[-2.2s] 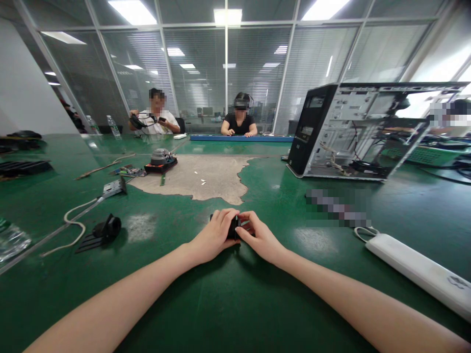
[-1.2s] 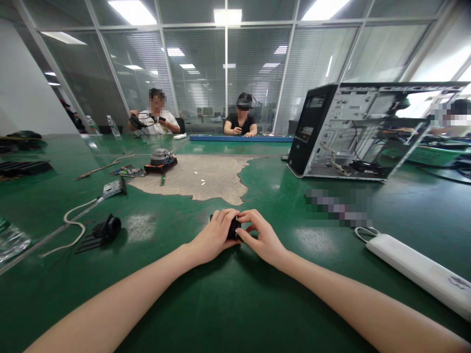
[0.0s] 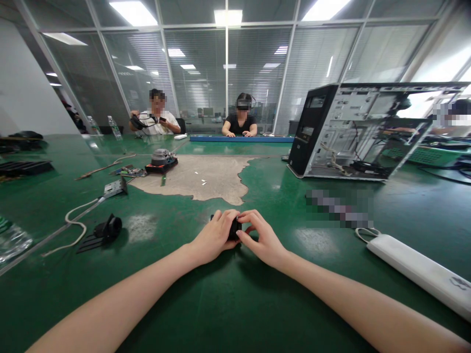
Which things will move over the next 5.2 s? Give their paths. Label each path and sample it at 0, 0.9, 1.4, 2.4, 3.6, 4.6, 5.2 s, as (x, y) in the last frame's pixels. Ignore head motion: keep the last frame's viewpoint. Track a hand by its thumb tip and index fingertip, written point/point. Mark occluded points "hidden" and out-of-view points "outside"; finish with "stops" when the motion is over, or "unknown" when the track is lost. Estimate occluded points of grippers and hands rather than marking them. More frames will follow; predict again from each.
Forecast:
right hand: (240, 233)/(237, 225) (240, 230)/(238, 218) (241, 230)/(238, 221) (240, 232)/(237, 222) (246, 223)/(248, 217) (238, 225)/(237, 219) (238, 228)/(236, 219)

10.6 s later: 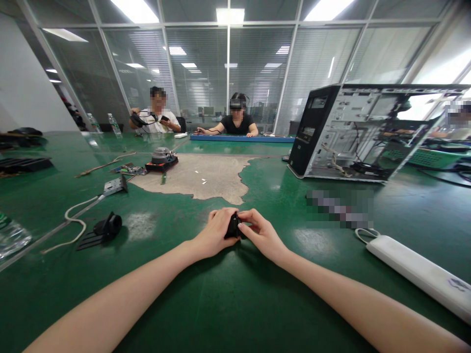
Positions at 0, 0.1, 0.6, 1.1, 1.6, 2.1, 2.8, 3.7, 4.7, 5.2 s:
right hand: (241, 226)/(239, 219) (241, 226)/(239, 218) (240, 226)/(238, 219) (239, 229)/(237, 218) (238, 229)/(236, 218) (238, 228)/(236, 217) (239, 226)/(238, 220) (241, 227)/(241, 222) (237, 236)/(240, 221) (238, 234)/(239, 220)

